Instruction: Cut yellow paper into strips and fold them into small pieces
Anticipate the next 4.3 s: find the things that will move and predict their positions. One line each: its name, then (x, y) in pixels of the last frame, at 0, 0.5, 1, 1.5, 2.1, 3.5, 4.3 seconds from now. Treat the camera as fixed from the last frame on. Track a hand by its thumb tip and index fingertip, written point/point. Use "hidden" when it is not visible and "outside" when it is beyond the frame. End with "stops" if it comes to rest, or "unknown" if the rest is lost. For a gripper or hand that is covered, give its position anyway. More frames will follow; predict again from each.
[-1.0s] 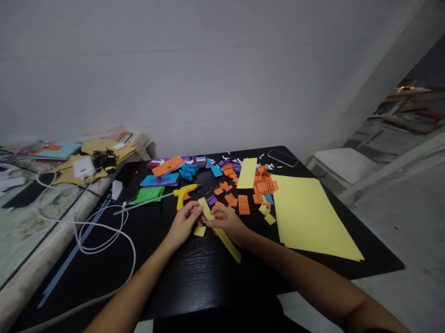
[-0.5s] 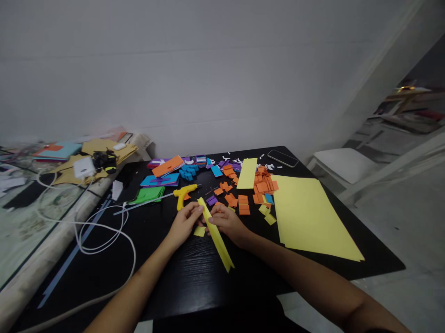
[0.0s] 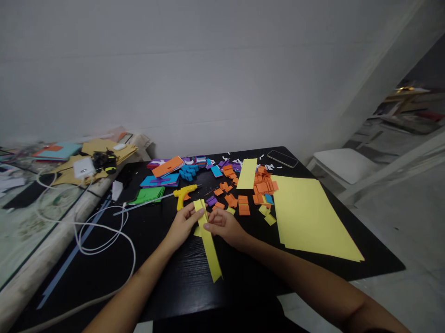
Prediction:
long folded yellow paper strip: (208, 240) (198, 247) (199, 254) (197, 255) (188, 248) stops
left hand: (206, 209)/(208, 206) (208, 214)/(211, 212) (215, 224)/(216, 223) (215, 223)/(216, 225) (215, 221)/(214, 224) (212, 217)/(210, 223) (210, 216)/(206, 222)
right hand: (203, 227)/(212, 222) (210, 214)/(212, 212) (209, 217)/(213, 210) (210, 215)/(214, 218) (211, 213)/(215, 216) (210, 215)/(210, 214) (209, 220)/(208, 215)

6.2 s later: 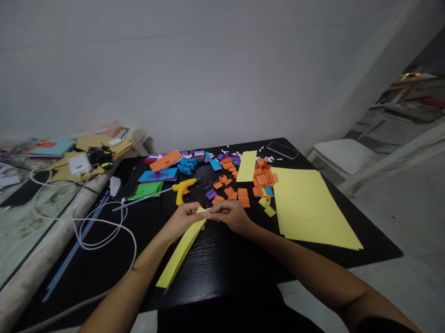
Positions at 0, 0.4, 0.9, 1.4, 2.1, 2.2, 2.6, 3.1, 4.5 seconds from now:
long folded yellow paper strip: (183, 247) (183, 247) (184, 246) (186, 253) (191, 240) (190, 240) (192, 241) (191, 242) (196, 216)
left hand: (209, 213)/(202, 219) (209, 214)/(203, 220) (209, 211)/(200, 217) (208, 210)/(203, 219) (210, 210)/(206, 215) (211, 209)/(206, 214) (213, 211)/(206, 217) (214, 213)/(206, 218) (184, 192)/(184, 202)
right hand: (208, 217)/(209, 214) (208, 218)/(209, 214) (207, 213)/(208, 214) (208, 212)/(211, 214) (212, 206)/(215, 208) stops

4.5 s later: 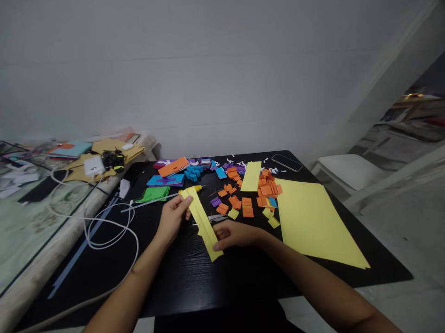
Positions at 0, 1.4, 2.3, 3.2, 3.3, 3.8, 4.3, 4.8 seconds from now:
long folded yellow paper strip: (202, 222) (207, 255) (221, 255) (232, 257) (233, 257) (236, 261) stops
left hand: (192, 198)/(191, 207) (218, 221)/(210, 230) (221, 224)/(214, 235) (216, 221)/(217, 217) (216, 222)/(217, 218) stops

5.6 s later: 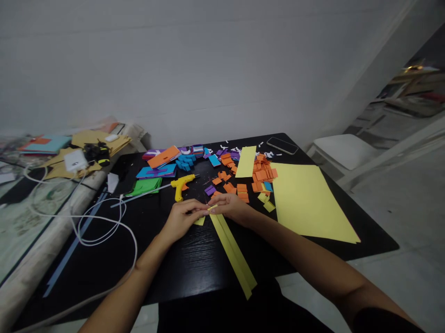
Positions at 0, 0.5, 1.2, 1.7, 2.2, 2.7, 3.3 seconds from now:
long folded yellow paper strip: (231, 249) (231, 250) (229, 247) (231, 240) (230, 236) (232, 235) (214, 220)
left hand: (208, 211)/(210, 210) (207, 211)/(209, 210) (209, 208)/(206, 216) (206, 205)/(204, 212) (205, 203)/(202, 212) (206, 204)/(203, 212) (182, 215)/(178, 227)
right hand: (209, 212)/(209, 205) (209, 213)/(209, 205) (208, 214)/(208, 207) (207, 208)/(207, 213) (206, 211)/(206, 214) (205, 213)/(206, 216) (218, 225)/(223, 225)

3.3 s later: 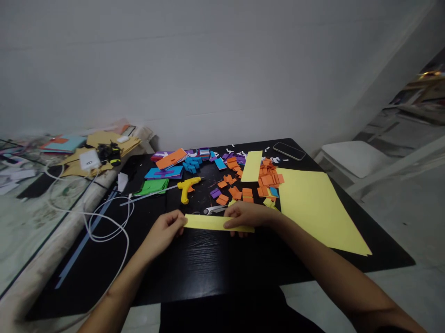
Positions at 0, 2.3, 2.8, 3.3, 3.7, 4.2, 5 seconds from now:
long folded yellow paper strip: (218, 223) (219, 236) stops
left hand: (187, 216)/(183, 228) (210, 248)/(219, 242) stops
right hand: (223, 228)/(228, 228) (230, 242)/(229, 249) unknown

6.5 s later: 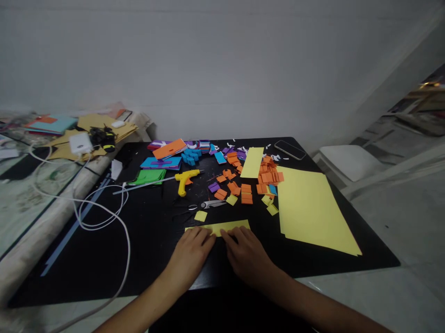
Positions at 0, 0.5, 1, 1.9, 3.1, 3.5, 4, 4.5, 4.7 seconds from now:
left hand: (209, 243)/(217, 238) (209, 243)/(216, 236) (208, 243)/(219, 233) (205, 242)/(216, 232) (200, 241)/(211, 233) (196, 241)/(209, 234) (198, 241)/(209, 234) (198, 242)/(209, 234) (192, 243)/(203, 234)
right hand: (230, 246)/(221, 232) (237, 242)/(232, 230) (239, 239)/(231, 236) (236, 240)/(227, 231) (237, 237)/(230, 230) (239, 238)/(232, 232) (223, 248)/(212, 232) (221, 246)/(214, 232) (229, 242)/(224, 231)

